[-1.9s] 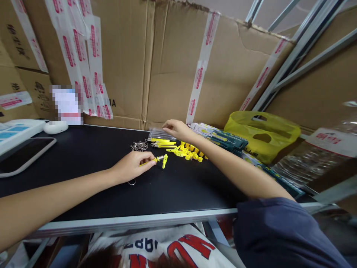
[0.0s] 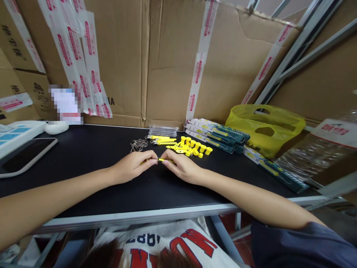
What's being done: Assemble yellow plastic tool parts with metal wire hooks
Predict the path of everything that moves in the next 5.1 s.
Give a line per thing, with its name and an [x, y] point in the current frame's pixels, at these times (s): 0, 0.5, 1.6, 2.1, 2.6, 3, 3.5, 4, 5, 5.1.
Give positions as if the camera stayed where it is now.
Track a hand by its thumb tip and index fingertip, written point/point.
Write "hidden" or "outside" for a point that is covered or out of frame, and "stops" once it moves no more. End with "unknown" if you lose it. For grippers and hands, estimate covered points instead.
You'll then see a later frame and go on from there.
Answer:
yellow plastic rod with metal spring end: [145, 161] [146, 161] [144, 161] [144, 162] [143, 163] [142, 166] [141, 165] [140, 165] [149, 171] [150, 170]
yellow plastic cap with flat tab: [162, 160] [163, 161] [162, 160] [160, 163] [166, 166] [162, 166] [161, 167] [167, 170] [181, 139] [183, 139]
left hand: [156, 161]/[155, 165] [157, 163]/[156, 166] [156, 162]/[156, 162] [155, 164]/[157, 164] [155, 164]/[159, 164] [154, 166]/[154, 167] [153, 168]/[153, 169] [152, 168]/[152, 170] [154, 174]/[164, 172] [154, 174]/[163, 171]
right hand: [163, 163]/[163, 165] [163, 165]/[162, 165] [163, 163]/[167, 164] [160, 164]/[164, 168] [163, 162]/[164, 170] [159, 172]/[163, 168] [161, 169]/[164, 172] [160, 166]/[164, 174] [182, 142]/[179, 138] [186, 140]/[184, 138]

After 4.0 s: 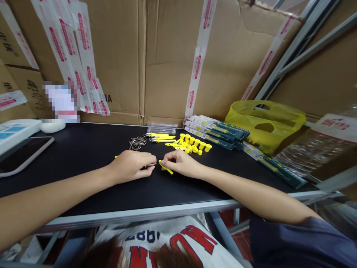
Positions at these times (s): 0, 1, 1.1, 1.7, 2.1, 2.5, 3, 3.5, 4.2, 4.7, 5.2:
yellow plastic rod with metal spring end: [138, 163] [148, 169] [149, 168] [149, 168] [147, 166] [149, 164] [152, 159] [164, 137] [152, 149] [146, 155] [137, 137]
yellow plastic cap with flat tab: [166, 167] [181, 137] [182, 137] hidden hidden hidden hidden hidden hidden hidden hidden
left hand: [151, 166]/[151, 168] [153, 172]/[163, 170] [153, 172]/[162, 169] [154, 172]/[161, 169] [149, 169]/[151, 168] [152, 165]/[153, 166] [154, 163]/[156, 160] [147, 145]/[146, 141] [150, 149]/[152, 155] [155, 156]/[157, 154] [143, 136]/[139, 143]
right hand: [159, 164]/[163, 171] [181, 140]/[178, 135] [185, 138]/[183, 136] [182, 140]/[181, 140] [176, 147]/[175, 147] [174, 147]/[175, 146] [164, 160]/[163, 160] [172, 141]/[174, 141] [166, 159]/[165, 155] [163, 156]/[164, 159] [151, 210]/[155, 232]

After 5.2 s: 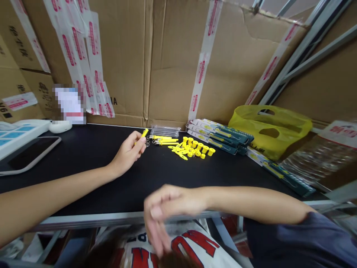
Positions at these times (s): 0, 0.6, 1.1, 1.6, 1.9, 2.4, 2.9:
yellow plastic rod with metal spring end: [141, 139] [147, 159] [147, 165] [147, 166] [147, 166] [150, 165] [150, 166]
left hand: [146, 139]/[142, 145] [156, 157]/[157, 161] [157, 166]/[156, 168] [156, 168]/[164, 149] [156, 168]/[165, 150] stops
right hand: [153, 212]/[157, 235] [159, 164]/[162, 164] [164, 156]/[166, 159] [159, 170]/[164, 168] [159, 170]/[164, 169] [158, 169]/[163, 167] [157, 168]/[164, 182]

